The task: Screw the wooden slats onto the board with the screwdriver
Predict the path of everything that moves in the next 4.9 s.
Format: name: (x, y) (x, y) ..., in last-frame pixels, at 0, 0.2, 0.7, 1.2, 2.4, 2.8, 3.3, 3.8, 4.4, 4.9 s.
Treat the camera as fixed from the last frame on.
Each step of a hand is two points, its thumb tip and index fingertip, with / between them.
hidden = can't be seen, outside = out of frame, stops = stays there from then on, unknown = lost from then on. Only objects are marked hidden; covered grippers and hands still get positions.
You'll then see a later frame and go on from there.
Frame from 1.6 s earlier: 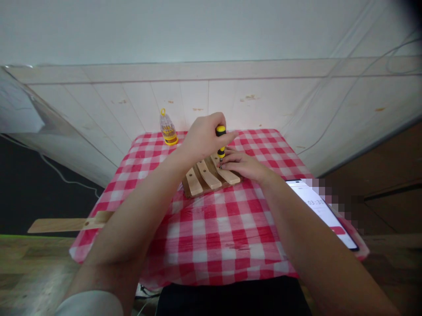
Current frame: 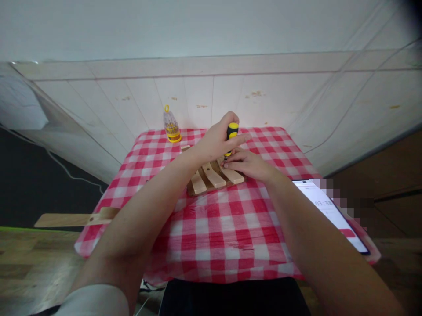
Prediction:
left hand: (245, 139)/(237, 132) (245, 142)/(245, 141) (240, 139)/(239, 142) (248, 123)/(243, 142) (247, 140)/(236, 132) (238, 131)/(237, 134) (246, 139)/(237, 140) (244, 148)/(238, 137) (240, 149)/(229, 142) (239, 146)/(230, 141)
right hand: (223, 166)/(221, 167) (224, 166)/(220, 165) (224, 166)/(221, 166) (224, 166)/(224, 168) (225, 165)/(223, 168) (225, 165)/(223, 168) (225, 165)/(223, 165) (224, 164)/(222, 165) (230, 183)/(237, 175) (241, 179)/(238, 172)

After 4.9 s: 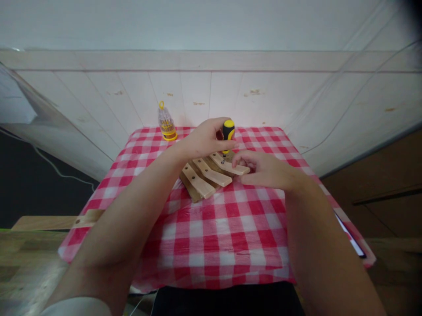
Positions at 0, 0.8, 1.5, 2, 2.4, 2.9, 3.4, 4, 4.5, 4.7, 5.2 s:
yellow and black screwdriver: (228, 138) (226, 141) (229, 142) (253, 137) (250, 140) (251, 141) (250, 138) (245, 140) (242, 139) (244, 136) (220, 130)
left hand: (236, 146)/(227, 140) (237, 151)/(226, 145) (240, 152)/(232, 145) (222, 166)/(226, 167) (221, 166)/(222, 168) (220, 169)/(221, 169) (221, 169)/(221, 169) (220, 169)/(220, 170) (224, 150)/(227, 153) (243, 139)/(237, 135) (223, 136)/(219, 131)
right hand: (238, 181)/(235, 173) (232, 186)/(224, 178) (221, 155)/(221, 156) (241, 147)/(243, 143) (237, 148)/(239, 144) (236, 149)/(239, 146) (236, 144)/(237, 146) (232, 145)/(233, 149) (228, 146)/(228, 148) (230, 145)/(232, 149) (227, 183)/(225, 171)

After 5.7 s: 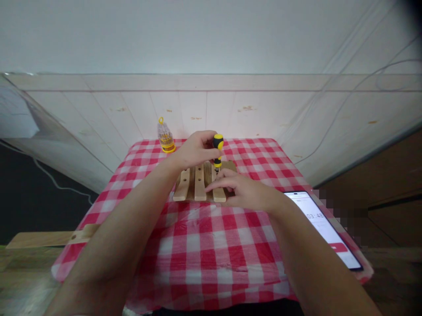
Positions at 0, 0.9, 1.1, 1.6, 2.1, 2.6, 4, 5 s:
yellow and black screwdriver: (218, 152) (220, 152) (220, 153) (218, 153) (219, 154) (224, 158) stops
left hand: (221, 156)/(217, 150) (224, 158)/(218, 153) (224, 159)/(219, 153) (224, 160)/(217, 152) (224, 160)/(218, 153) (231, 168)/(226, 159) (238, 165)/(232, 161) (235, 151)/(235, 158)
right hand: (218, 204)/(205, 193) (228, 166)/(224, 169) (227, 167)/(224, 169) (226, 165)/(228, 170) (226, 169)/(225, 170) (218, 180)/(216, 183) stops

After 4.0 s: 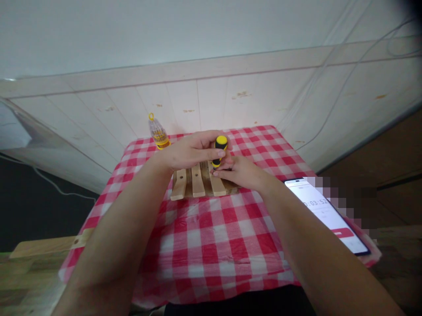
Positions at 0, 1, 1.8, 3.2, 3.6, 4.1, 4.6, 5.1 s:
left hand: (230, 156)/(225, 153) (227, 142)/(228, 150) (225, 145)/(232, 147) (228, 149)/(225, 146) (229, 148)/(225, 142) (227, 146)/(229, 141) (226, 144)/(232, 136) (228, 150)/(228, 145)

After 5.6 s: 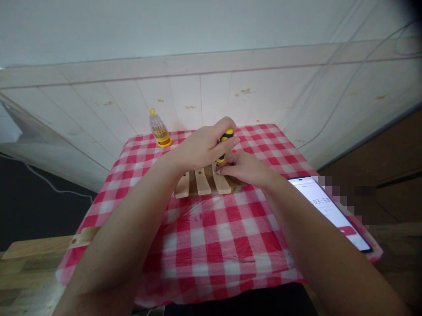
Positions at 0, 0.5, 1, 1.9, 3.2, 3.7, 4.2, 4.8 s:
left hand: (234, 141)/(233, 141) (233, 143)/(227, 135) (232, 143)/(229, 133) (226, 144)/(220, 137) (229, 136)/(236, 131) (227, 136)/(222, 130) (228, 142)/(230, 135) (224, 145)/(225, 134)
right hand: (218, 171)/(218, 174) (220, 171)/(218, 175) (218, 171)/(218, 176) (220, 172)/(216, 176) (218, 171)/(214, 174) (220, 170)/(216, 173) (216, 168)/(216, 171) (215, 160)/(217, 163)

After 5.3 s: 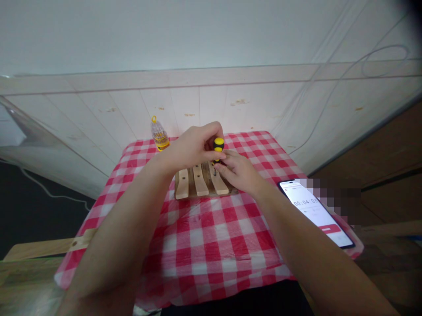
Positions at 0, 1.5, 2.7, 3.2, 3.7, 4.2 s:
yellow and black screwdriver: (218, 151) (222, 152) (218, 155) (222, 155) (219, 158) (223, 160)
left hand: (223, 156)/(217, 147) (215, 176)/(216, 173) (213, 177)/(215, 177) (212, 178)/(212, 181) stops
right hand: (215, 164)/(210, 165) (221, 160)/(221, 155) (220, 156)/(214, 159) (221, 150)/(216, 154) (217, 157)/(216, 162) (222, 151)/(214, 156)

